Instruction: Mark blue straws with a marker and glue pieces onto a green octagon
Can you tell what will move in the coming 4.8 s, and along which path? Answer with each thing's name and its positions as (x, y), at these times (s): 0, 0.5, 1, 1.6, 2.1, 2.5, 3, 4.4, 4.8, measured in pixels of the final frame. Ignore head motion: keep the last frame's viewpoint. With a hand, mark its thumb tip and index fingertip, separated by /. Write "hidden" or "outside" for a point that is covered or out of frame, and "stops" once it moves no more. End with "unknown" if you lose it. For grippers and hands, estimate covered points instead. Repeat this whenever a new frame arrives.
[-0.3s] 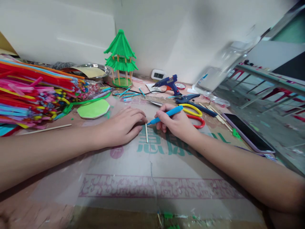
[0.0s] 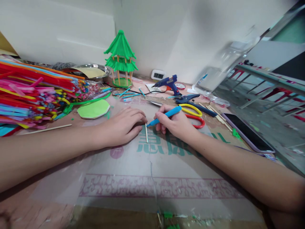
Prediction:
blue marker: (164, 117) (164, 118) (164, 119) (164, 119) (165, 124) (165, 123) (165, 121) (165, 125) (165, 124)
right hand: (150, 114)/(157, 119) (150, 116)/(157, 121) (150, 119)/(157, 122) (149, 118)/(157, 121) (150, 123)/(158, 127) (151, 121)/(157, 126) (151, 119)/(157, 125) (150, 125)/(156, 129) (150, 125)/(157, 128)

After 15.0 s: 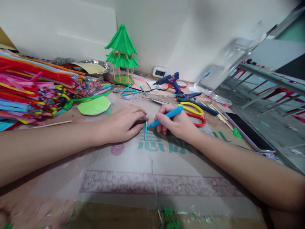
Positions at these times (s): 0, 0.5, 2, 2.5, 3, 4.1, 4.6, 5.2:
blue marker: (166, 117) (166, 120) (167, 115) (166, 111) stops
left hand: (144, 124)/(147, 123) (144, 124)/(148, 123) (149, 141)/(154, 115) (149, 140)/(152, 115) (148, 140)/(149, 123) (149, 140)/(149, 127) (148, 140)/(149, 125) (148, 141)/(152, 108)
right hand: (149, 116)/(158, 120) (150, 118)/(158, 122) (154, 111)/(159, 117) (152, 108)/(159, 112) (153, 108)/(160, 113) (155, 103)/(161, 109) (154, 104)/(161, 109) (154, 107)/(160, 113)

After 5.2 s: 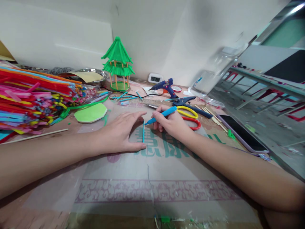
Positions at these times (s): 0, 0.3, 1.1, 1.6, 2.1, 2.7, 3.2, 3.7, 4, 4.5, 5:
left hand: (145, 146)/(147, 113) (145, 146)/(148, 113) (144, 146)/(147, 115) (144, 146)/(145, 119) stops
right hand: (149, 112)/(155, 118) (149, 113)/(155, 118) (149, 113)/(154, 118) (147, 116)/(154, 120) (148, 114)/(154, 118) (147, 116)/(153, 120) (146, 118)/(152, 122) (148, 112)/(154, 117) (145, 118)/(154, 121) (147, 116)/(154, 120) (147, 112)/(154, 117)

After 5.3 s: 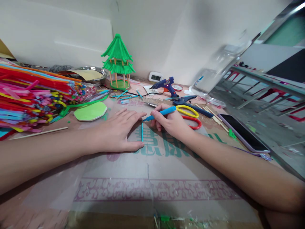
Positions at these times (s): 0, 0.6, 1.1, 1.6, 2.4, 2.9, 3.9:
left hand: (143, 144)/(145, 118) (143, 143)/(143, 126) (143, 144)/(142, 130) (143, 144)/(143, 130) (144, 143)/(144, 130) (144, 144)/(144, 130) (144, 144)/(144, 135)

